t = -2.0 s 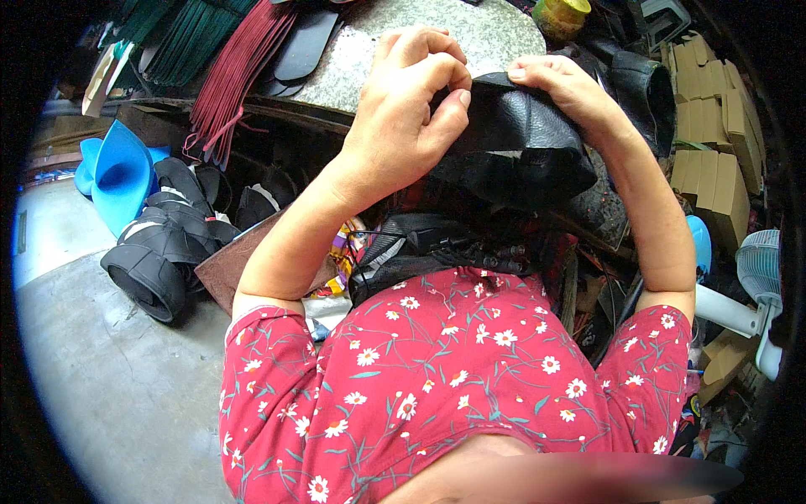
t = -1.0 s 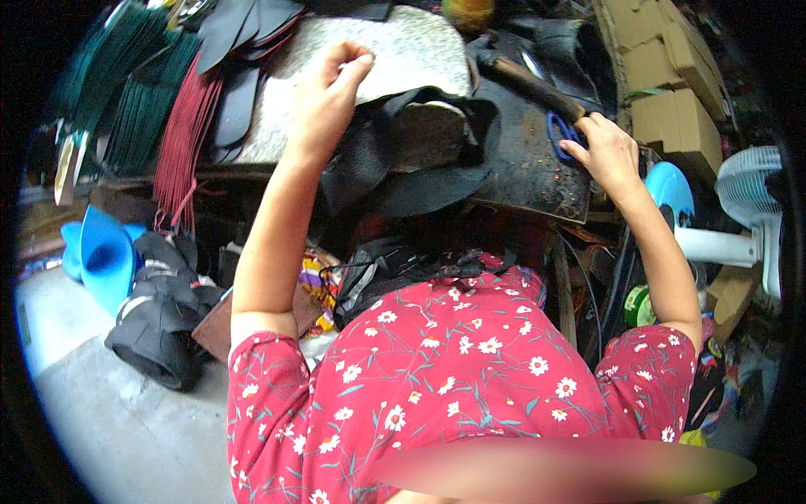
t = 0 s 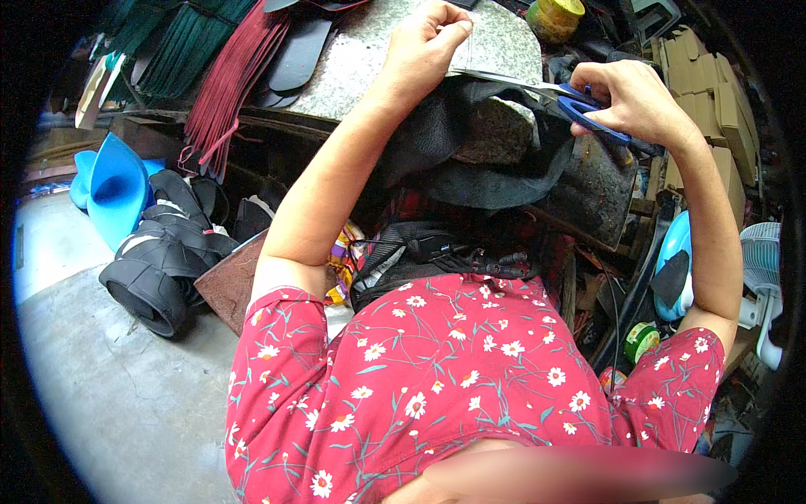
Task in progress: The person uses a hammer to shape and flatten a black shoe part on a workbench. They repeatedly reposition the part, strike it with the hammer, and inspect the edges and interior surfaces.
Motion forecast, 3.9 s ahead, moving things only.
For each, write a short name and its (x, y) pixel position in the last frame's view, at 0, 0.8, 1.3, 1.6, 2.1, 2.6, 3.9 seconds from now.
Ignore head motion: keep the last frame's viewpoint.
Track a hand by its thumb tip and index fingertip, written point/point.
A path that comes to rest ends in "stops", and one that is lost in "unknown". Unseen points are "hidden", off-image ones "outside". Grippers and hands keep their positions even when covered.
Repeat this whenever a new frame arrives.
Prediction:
black leather shoe upper: (479, 141) (496, 142) (515, 154) (500, 150) (512, 73) (439, 39) (460, 80)
blue-handled scissors: (549, 92) (581, 78) (606, 85) (626, 92) (668, 109) stops
left hand: (459, 26)/(462, 33) (463, 94)/(456, 77) (491, 120)/(495, 97) (485, 105)/(488, 101) (410, 38)/(450, 24) (422, 68)/(422, 82) (416, 59)/(417, 37)
right hand: (574, 130)/(585, 93) (589, 82)/(582, 76) (533, 102)/(521, 114) (543, 99)/(539, 107) (535, 58)/(538, 57) (436, 98)/(420, 74) (486, 21)/outside

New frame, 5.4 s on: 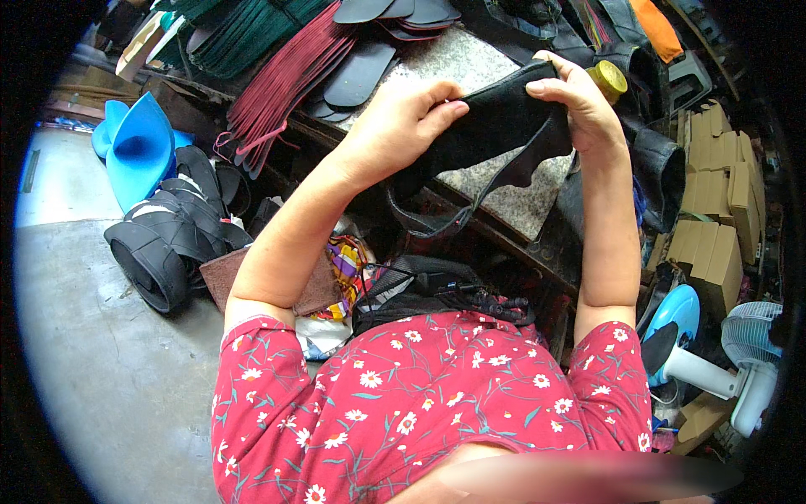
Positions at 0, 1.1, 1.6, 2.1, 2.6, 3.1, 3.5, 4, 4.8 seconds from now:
black leather shoe upper: (491, 136) (499, 156) (491, 169) (486, 185) (489, 184) (502, 155) (516, 167) (559, 192) (556, 182)
left hand: (468, 110)/(462, 102) (481, 123)/(467, 113) (499, 127)/(483, 119) (509, 133)/(501, 125) (501, 139)/(481, 136) (479, 85)/(475, 77) (536, 116)/(534, 88) (498, 154)/(503, 147) (494, 174)/(504, 158)
right hand: (528, 85)/(522, 63) (532, 104)/(513, 95) (522, 120)/(515, 117) (525, 114)/(527, 118) (525, 110)/(528, 101) (558, 76)/(554, 57) (568, 111)/(566, 86) (613, 131)/(581, 119) (592, 135)/(583, 121)

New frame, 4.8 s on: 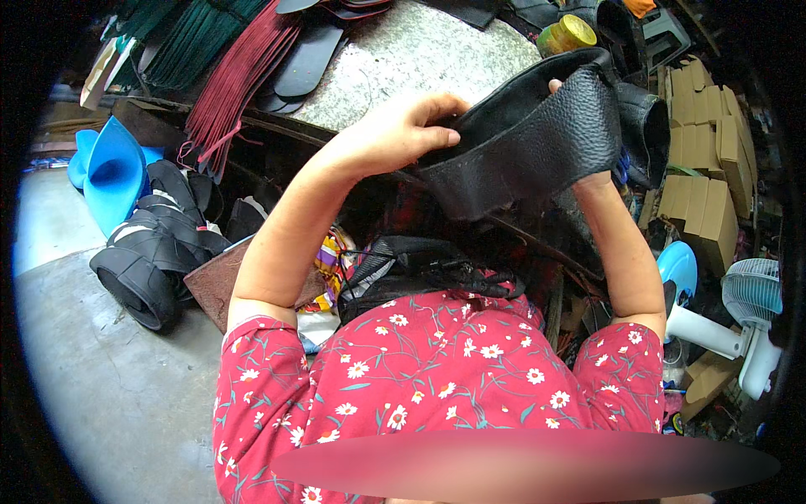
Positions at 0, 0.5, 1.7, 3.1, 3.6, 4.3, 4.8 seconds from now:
black leather shoe upper: (529, 141) (543, 175) (521, 155) (520, 164) (524, 146) (521, 149) (544, 128)
left hand: (459, 139)/(469, 122) (476, 122)/(481, 116) (471, 95)/(502, 113) (482, 132)/(476, 121) (489, 131)/(482, 130) (505, 104)/(483, 110) (547, 76)/(539, 77)
right hand: (564, 89)/(553, 75) (552, 112)/(534, 88) (533, 100)/(497, 96) (548, 106)/(543, 84) (572, 91)/(548, 78) (534, 90)/(509, 96) (519, 129)/(512, 100)

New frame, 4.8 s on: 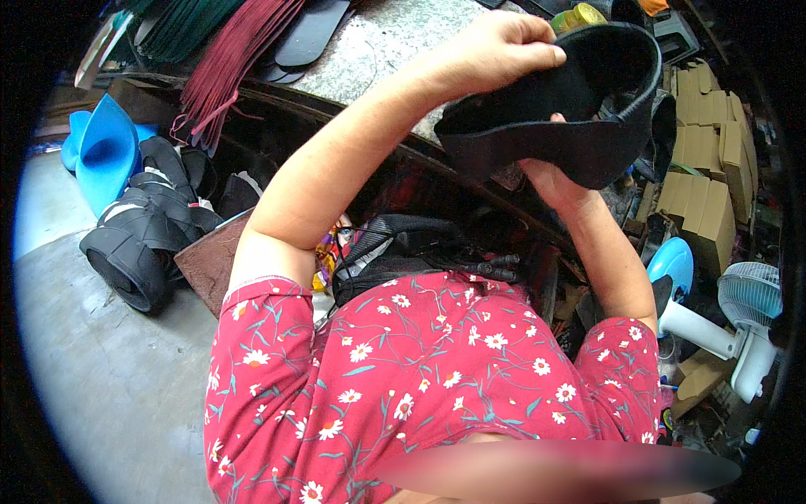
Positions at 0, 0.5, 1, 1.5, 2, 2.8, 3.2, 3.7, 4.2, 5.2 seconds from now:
black leather shoe upper: (554, 111) (566, 117) (557, 123) (557, 121) (550, 123) (467, 109) (470, 175) (457, 163) stops
left hand: (562, 59)/(552, 60) (509, 119)/(500, 88) (499, 88)/(494, 75) (491, 124)/(484, 115) (501, 104)/(492, 119) (485, 71)/(471, 55) (463, 137)/(450, 127) (465, 112)/(490, 100) (488, 96)/(483, 88) (483, 113)/(491, 102)
right hand: (529, 110)/(522, 81) (540, 99)/(533, 86) (548, 100)/(536, 86) (543, 95)/(531, 85) (529, 106)/(524, 88) (561, 173)/(564, 175) (551, 155)/(530, 155) (512, 159)/(502, 131) (506, 157)/(501, 132) (509, 154)/(511, 133)

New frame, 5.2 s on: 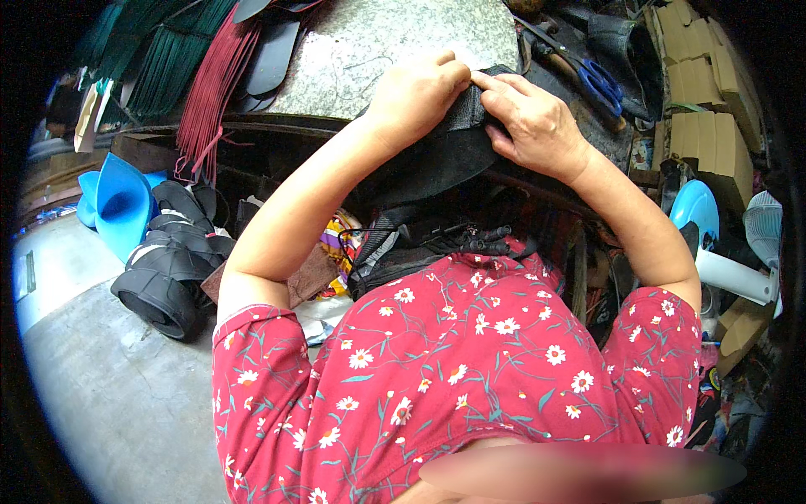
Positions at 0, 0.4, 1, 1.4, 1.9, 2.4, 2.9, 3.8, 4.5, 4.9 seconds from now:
black leather shoe upper: (443, 149) (461, 133) (467, 132) (461, 134) (455, 133) (450, 135) (450, 139) (450, 140) (456, 132) (451, 132)
blue-handled scissors: (579, 68) (579, 68) (568, 63) (567, 35) (561, 41) (555, 49) stops
wooden-handled hammer: (573, 78) (573, 78) (573, 78) (573, 78) (570, 51) (525, 79) (499, 77) (527, 88) (562, 135) (556, 136)
left hand: (456, 89)/(462, 76) (449, 103)/(466, 83) (438, 106)/(459, 87) (439, 104)/(463, 84) (439, 104)/(439, 96) (437, 100)/(438, 95) (435, 105)/(436, 102) (465, 83)/(460, 71) (431, 99)/(448, 82) (442, 85)/(434, 70)
right hand: (494, 124)/(489, 102) (556, 67)/(554, 49) (573, 91)/(577, 59) (573, 46)/(587, 26) (585, 58)/(589, 53) (542, 96)/(537, 65) (523, 91)/(512, 56) (549, 106)/(543, 71) (579, 145)/(575, 121) (583, 74)/(583, 51)

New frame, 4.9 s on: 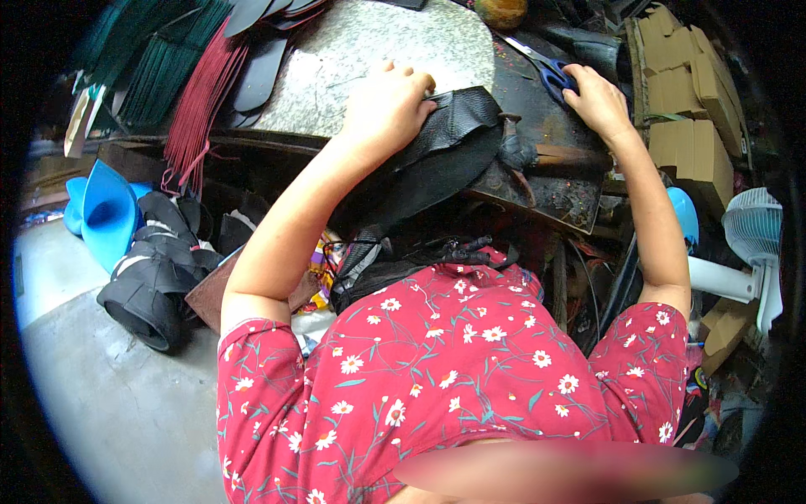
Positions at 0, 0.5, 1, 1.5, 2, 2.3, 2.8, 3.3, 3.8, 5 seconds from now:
black leather shoe upper: (438, 149) (416, 142) (421, 144) (462, 180) (425, 257) (365, 284) (365, 194) (438, 97) (452, 93) (447, 90)
blue-handled scissors: (542, 66) (536, 107) (560, 91) (556, 85) (556, 85) (556, 85) (556, 85) (556, 85) (556, 85) hidden
wooden-handled hammer: (548, 156) (548, 156) (548, 156) (548, 156) (548, 156) (548, 156) (548, 156) (548, 156) (555, 150) (496, 48)
left hand: (431, 102)/(423, 87) (432, 80)/(440, 79) (446, 78)/(450, 83) (407, 177)/(396, 155) (380, 300)/(378, 253) (339, 370)/(357, 322) (340, 175)/(331, 158) (400, 67)/(416, 33) (396, 95)/(426, 72) (401, 95)/(412, 82)
right hand: (567, 90)/(568, 68) (550, 146)/(568, 110) (573, 112)/(587, 102) (531, 149)/(503, 134) (524, 109)/(490, 132) (341, 213)/(296, 188) (436, 112)/(409, 154) (480, 55)/(484, 44) (566, 170)/(569, 142) (511, 63)/(510, 36)

